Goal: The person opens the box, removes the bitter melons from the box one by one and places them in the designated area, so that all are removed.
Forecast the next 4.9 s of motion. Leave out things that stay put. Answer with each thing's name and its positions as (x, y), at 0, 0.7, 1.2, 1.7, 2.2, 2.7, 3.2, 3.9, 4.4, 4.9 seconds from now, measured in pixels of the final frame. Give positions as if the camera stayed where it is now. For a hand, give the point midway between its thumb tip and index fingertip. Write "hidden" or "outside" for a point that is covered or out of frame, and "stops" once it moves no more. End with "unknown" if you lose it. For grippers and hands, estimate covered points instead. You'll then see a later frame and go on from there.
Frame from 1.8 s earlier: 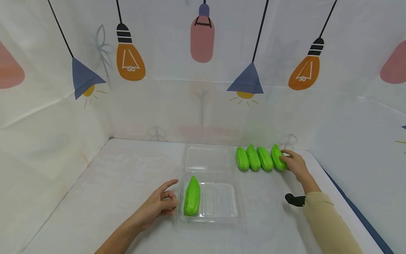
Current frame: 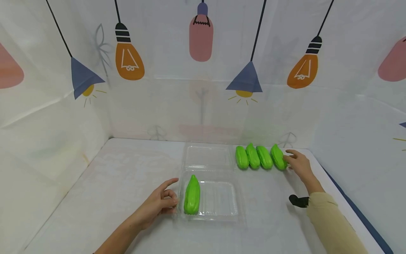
right hand: (288, 153) (287, 148) (271, 145) (249, 150) (232, 159) (217, 168) (208, 175) (196, 187) (190, 191) (184, 192)

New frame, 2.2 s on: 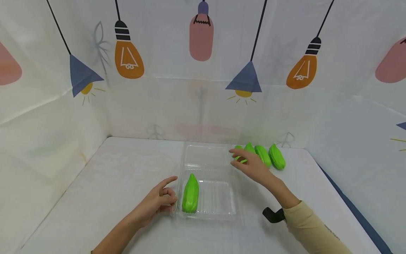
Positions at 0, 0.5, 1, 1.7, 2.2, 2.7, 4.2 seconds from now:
green bitter melon: (190, 194) (190, 194) (190, 194) (190, 194) (191, 195) (189, 194) (205, 182)
right hand: (231, 159) (217, 167) (208, 174) (195, 186) (189, 190) (183, 192) (204, 180)

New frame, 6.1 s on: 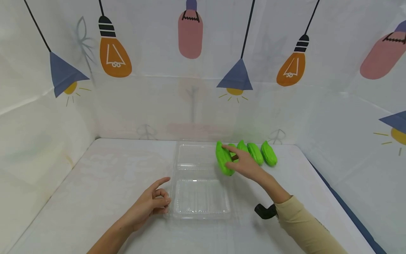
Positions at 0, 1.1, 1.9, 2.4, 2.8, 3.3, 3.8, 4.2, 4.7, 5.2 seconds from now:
green bitter melon: (224, 159) (245, 153) (260, 148) (269, 148) (275, 147) (281, 148) (281, 151) stops
right hand: (225, 157) (248, 150) (263, 144) (273, 143) (279, 142) (286, 145) (287, 150) stops

